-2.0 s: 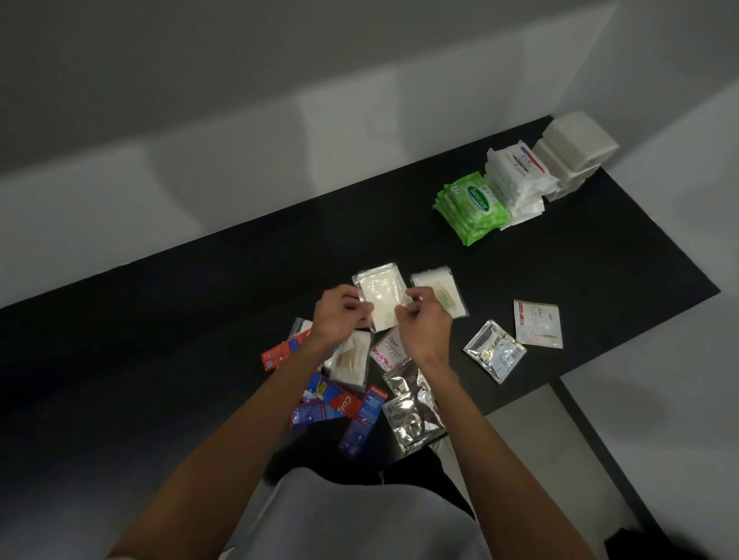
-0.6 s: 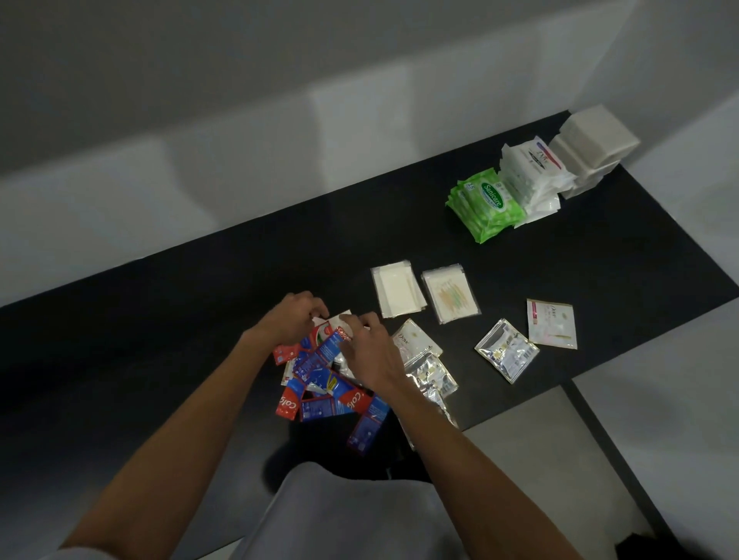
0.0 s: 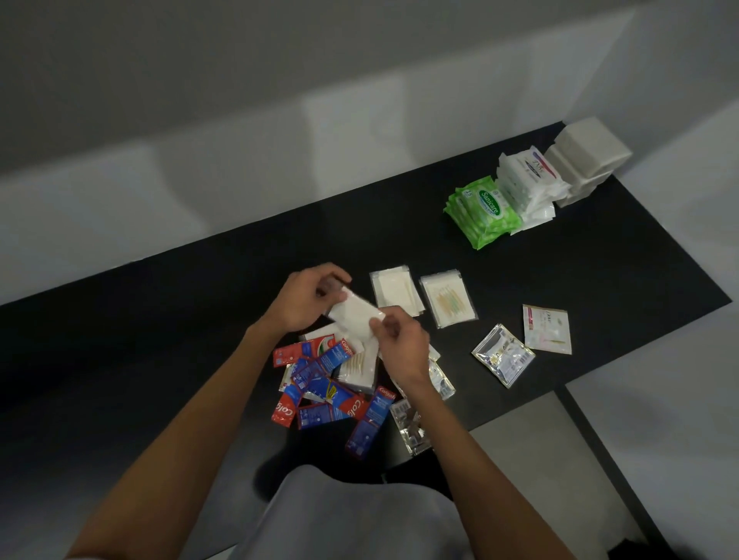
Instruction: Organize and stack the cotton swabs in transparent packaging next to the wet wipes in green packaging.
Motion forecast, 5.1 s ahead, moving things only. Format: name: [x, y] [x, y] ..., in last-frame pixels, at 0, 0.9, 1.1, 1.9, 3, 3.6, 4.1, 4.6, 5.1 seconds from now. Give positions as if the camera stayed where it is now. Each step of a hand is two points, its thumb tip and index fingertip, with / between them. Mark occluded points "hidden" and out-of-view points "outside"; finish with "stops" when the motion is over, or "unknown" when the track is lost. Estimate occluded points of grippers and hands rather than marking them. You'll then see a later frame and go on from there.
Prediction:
clear cotton swab packet: [356, 312] [380, 301] [387, 306] [394, 289] [400, 291] [400, 291] [400, 291] hidden hidden
clear cotton swab packet: [327, 334] [327, 334] [327, 334] [327, 334] [346, 327] [355, 312] [377, 283] [395, 281] [396, 284]
left hand: [341, 296]/[348, 281] [368, 306]/[370, 291] [373, 309]/[369, 302] [382, 296]/[372, 286] [322, 316]/[323, 317] [350, 319]/[348, 308] [371, 289]/[360, 278] [393, 295]/[372, 283] [365, 289]/[365, 282]
right hand: [375, 320]/[378, 319] [401, 314]/[408, 303] [408, 314]/[411, 307] [412, 307]/[409, 289] [364, 322]/[361, 317] [374, 340]/[377, 328] [412, 299]/[416, 292] [408, 295]/[414, 280] [405, 298]/[406, 285]

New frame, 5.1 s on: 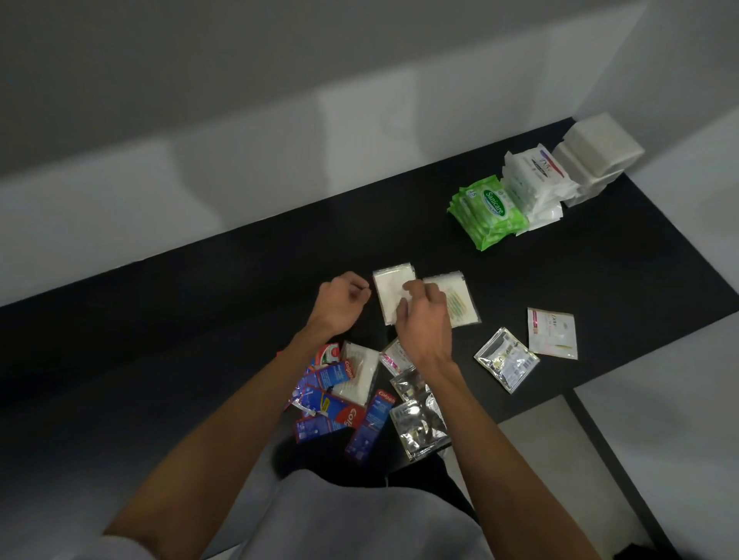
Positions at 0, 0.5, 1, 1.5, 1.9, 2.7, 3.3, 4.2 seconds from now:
clear cotton swab packet stack: [455, 299] [455, 299] [455, 299] [455, 299] [455, 299] [455, 299] [448, 299] [455, 270]
clear cotton swab packet: [359, 373] [356, 370] [364, 353] [385, 313] [391, 304] [398, 291] [392, 280] [392, 280]
blue and red toothpaste pack: [327, 378] [332, 384] [318, 369] [308, 375] stops
left hand: [365, 291]/[366, 285] [345, 373]/[340, 342] [326, 369]/[326, 343] [355, 309]/[362, 321] [376, 309]/[378, 290] [382, 296]/[375, 284] [429, 286]/[427, 278] [434, 277]/[424, 265]
right hand: [406, 302]/[407, 288] [357, 379]/[371, 346] [378, 349]/[390, 332] [397, 321]/[408, 313] [409, 313]/[413, 309] [419, 302]/[418, 289] [464, 292]/[478, 282] [473, 282]/[469, 272]

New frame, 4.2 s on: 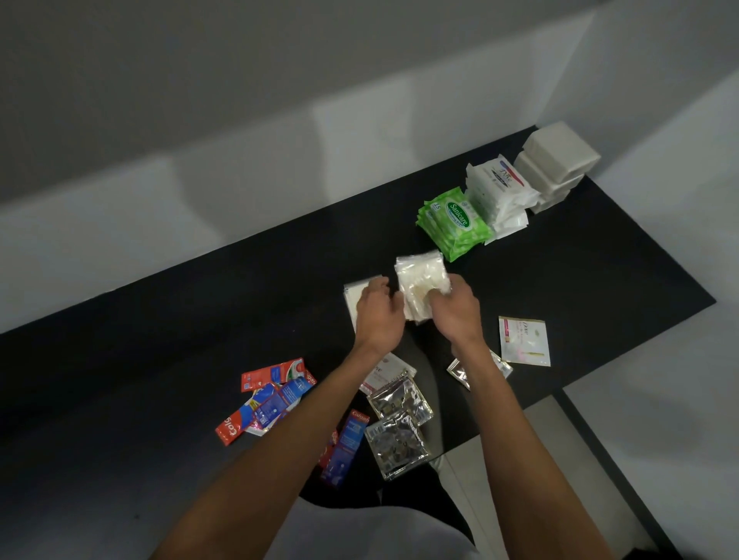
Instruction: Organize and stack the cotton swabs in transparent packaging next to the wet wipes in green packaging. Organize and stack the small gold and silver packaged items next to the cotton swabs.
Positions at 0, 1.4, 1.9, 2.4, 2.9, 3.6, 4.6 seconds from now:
clear cotton swab packet stack: [421, 284] [376, 296] [384, 290] [404, 256] [405, 255] [400, 259] [400, 259]
gold and silver sachet: [397, 445] [397, 445] [397, 445] [397, 445] [397, 445] [397, 445] [389, 420]
left hand: [397, 292]/[389, 281] [365, 309]/[365, 300] [380, 304]/[375, 295] [399, 269]/[390, 261] [392, 260]/[371, 252] [364, 399]/[369, 395] [360, 420]/[360, 404]
right hand: [436, 295]/[434, 285] [398, 307]/[399, 299] [414, 295]/[414, 290] [426, 265]/[430, 254] [433, 270]/[437, 255] [402, 400]/[411, 383] [402, 439]/[398, 423]

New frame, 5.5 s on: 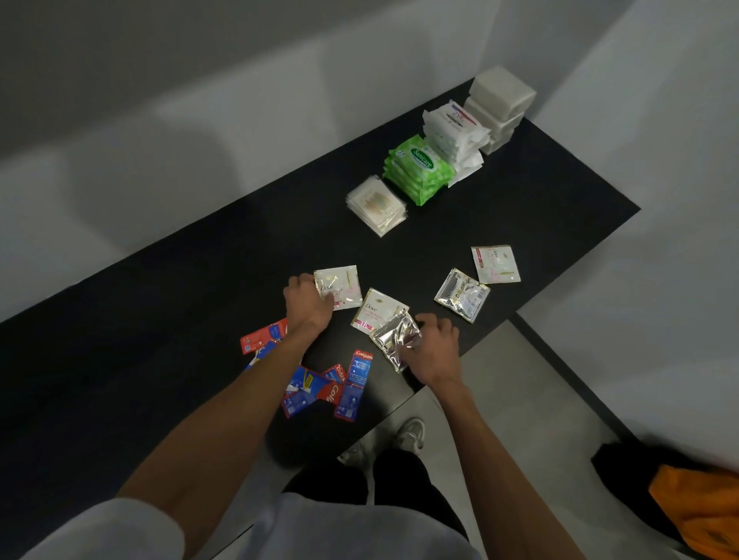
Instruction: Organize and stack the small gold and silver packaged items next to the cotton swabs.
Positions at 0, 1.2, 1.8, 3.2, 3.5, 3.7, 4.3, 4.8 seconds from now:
gold and silver sachet: [338, 286] [336, 271] hidden hidden hidden hidden hidden hidden
gold and silver sachet: [396, 337] [343, 297] [340, 289] [338, 277] [338, 277] hidden hidden hidden
gold and silver sachet: [376, 312] [376, 312] [376, 312] [359, 315] [345, 304] [345, 298] stops
left hand: [328, 296]/[312, 280] [330, 292]/[328, 284] [332, 294]/[316, 276] [347, 317]/[332, 307] [335, 306]/[322, 297] [334, 300]/[314, 281] [345, 299]/[331, 276] [427, 297]/[426, 288]
right hand: [398, 348]/[419, 318] [361, 303]/[369, 288] [365, 294]/[364, 286] [374, 313]/[386, 303] [361, 301]/[363, 295] [360, 297]/[364, 284] [367, 292]/[371, 270] [460, 301]/[463, 285]

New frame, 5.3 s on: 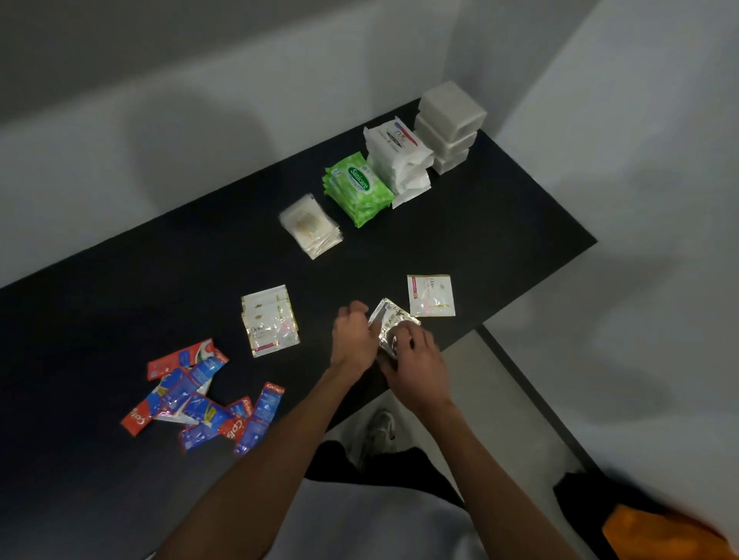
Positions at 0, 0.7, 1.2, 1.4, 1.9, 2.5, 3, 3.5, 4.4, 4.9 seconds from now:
gold and silver sachet: [391, 324] [384, 321] [333, 331] [303, 335] [278, 330] [289, 323] [268, 338] [268, 338] [268, 338] hidden
gold and silver sachet: [431, 296] [431, 296] [431, 296] [431, 296] [431, 296] [431, 296] [427, 294] [428, 294] [324, 328] [272, 347]
left hand: [379, 319]/[367, 312] [364, 312]/[369, 312] [315, 331]/[309, 328] [284, 338]/[273, 332] [266, 345]/[242, 329] [289, 320]/[266, 296] [400, 295]/[396, 281] [419, 301]/[420, 264] [310, 333]/[300, 331] [255, 353]/[245, 348]
right hand: [382, 357]/[396, 336] [395, 320]/[404, 317] [347, 328]/[356, 314] [315, 333]/[324, 320] [279, 341]/[289, 318] [323, 311]/[337, 295] [430, 295]/[448, 283] [428, 310]/[445, 281] [347, 313]/[345, 310] [290, 329]/[289, 329]

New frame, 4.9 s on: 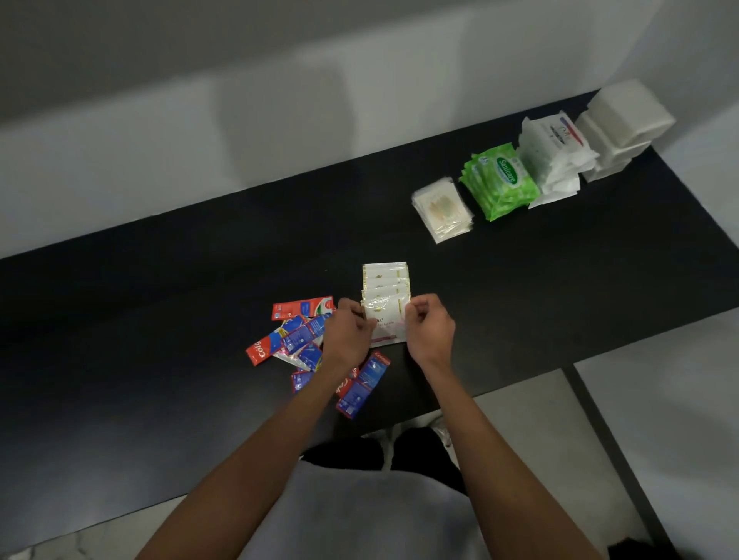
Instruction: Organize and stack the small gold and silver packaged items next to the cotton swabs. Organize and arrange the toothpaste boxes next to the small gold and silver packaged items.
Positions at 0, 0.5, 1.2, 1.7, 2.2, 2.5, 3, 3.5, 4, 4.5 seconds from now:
gold and silver sachet: [387, 319] [387, 319] [386, 286] [388, 284] [390, 257] [386, 245] [382, 245] [387, 249] stops
blue and red toothpaste pack: [364, 384] [364, 384] [364, 384] [364, 384] [364, 384] [364, 384] [364, 384] [364, 384] [360, 388] [347, 364]
blue and red toothpaste pack: [311, 357] [311, 357] [311, 357] [311, 357] [311, 357] [311, 357] [311, 357] [311, 357] [311, 357] [322, 382]
left hand: [372, 319]/[362, 312] [374, 324]/[357, 295] [373, 289]/[359, 256] [373, 257]/[373, 229] [385, 226]/[385, 211] [378, 217]/[380, 214] [373, 214]/[374, 204] [345, 263]/[350, 246] [330, 363]/[337, 352] [321, 387]/[324, 366]
right hand: [411, 305]/[410, 305] [405, 311]/[413, 300] [401, 278]/[413, 259] [376, 305]/[384, 278] [379, 273]/[387, 242] [379, 261]/[384, 225] [374, 261]/[388, 227] [371, 275]/[387, 256] [370, 370]/[377, 357] [336, 392]/[347, 362]

